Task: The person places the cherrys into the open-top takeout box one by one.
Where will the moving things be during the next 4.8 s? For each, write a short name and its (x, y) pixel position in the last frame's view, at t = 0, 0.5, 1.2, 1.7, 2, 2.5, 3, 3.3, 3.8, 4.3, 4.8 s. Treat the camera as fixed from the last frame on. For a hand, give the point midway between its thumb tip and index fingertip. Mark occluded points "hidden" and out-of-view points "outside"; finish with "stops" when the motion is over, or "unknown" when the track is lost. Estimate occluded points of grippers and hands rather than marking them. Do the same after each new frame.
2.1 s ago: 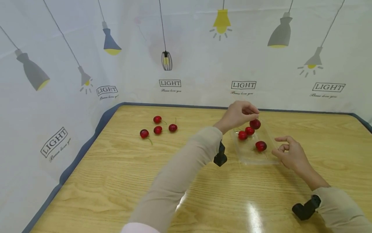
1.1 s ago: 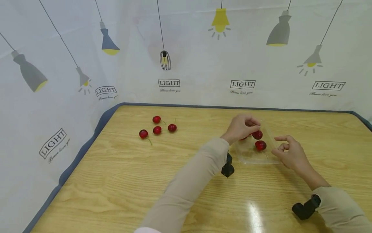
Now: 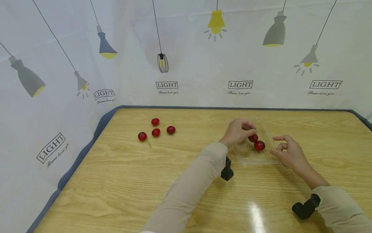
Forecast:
left hand: (253, 130) (253, 131) (252, 131) (253, 130) (254, 129) (247, 129) (236, 132) (233, 134) (219, 135) (203, 137) (189, 135)

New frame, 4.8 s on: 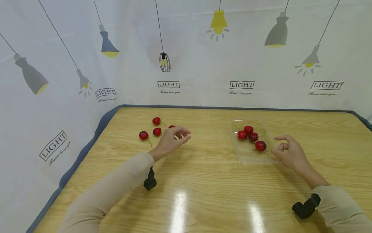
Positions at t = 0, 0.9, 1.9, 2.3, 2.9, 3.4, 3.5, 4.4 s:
left hand: (191, 135) (170, 130) (161, 135) (156, 136) (153, 141) stops

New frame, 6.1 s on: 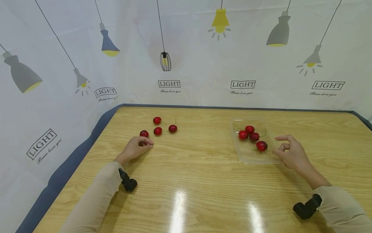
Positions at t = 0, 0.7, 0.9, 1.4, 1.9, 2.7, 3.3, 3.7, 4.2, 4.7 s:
left hand: (155, 144) (152, 145) (151, 145) (150, 145) (149, 146) (145, 137) (146, 133) (145, 131) (145, 130) (145, 128)

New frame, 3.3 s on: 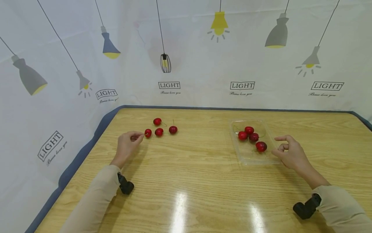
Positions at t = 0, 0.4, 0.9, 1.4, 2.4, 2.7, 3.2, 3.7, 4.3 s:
red cherry: (148, 133) (148, 133) (147, 136) (149, 135) (156, 133) (163, 128) (176, 126) (180, 124) (188, 120)
left hand: (147, 134) (146, 132) (146, 131) (146, 129) (155, 126) (161, 122) (172, 120) (180, 114) (188, 108)

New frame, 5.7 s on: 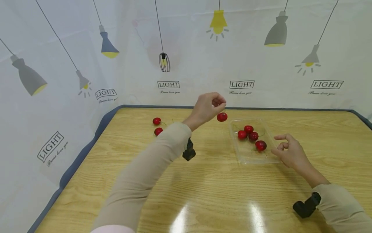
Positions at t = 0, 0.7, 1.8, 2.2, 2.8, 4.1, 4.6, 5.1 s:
red cherry: (222, 117) (233, 121) (248, 136) (249, 140) (251, 143) (246, 150) stops
left hand: (224, 105) (234, 109) (249, 123) (250, 126) (252, 130) (248, 128) (240, 128) (230, 129)

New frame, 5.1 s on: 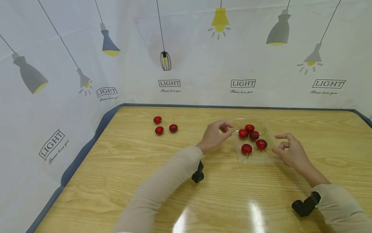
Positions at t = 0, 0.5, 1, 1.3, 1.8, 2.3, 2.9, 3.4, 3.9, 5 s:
left hand: (231, 129) (215, 128) (195, 124) (187, 123) (176, 122) (166, 124) (168, 127) (168, 128) (168, 130) (171, 134)

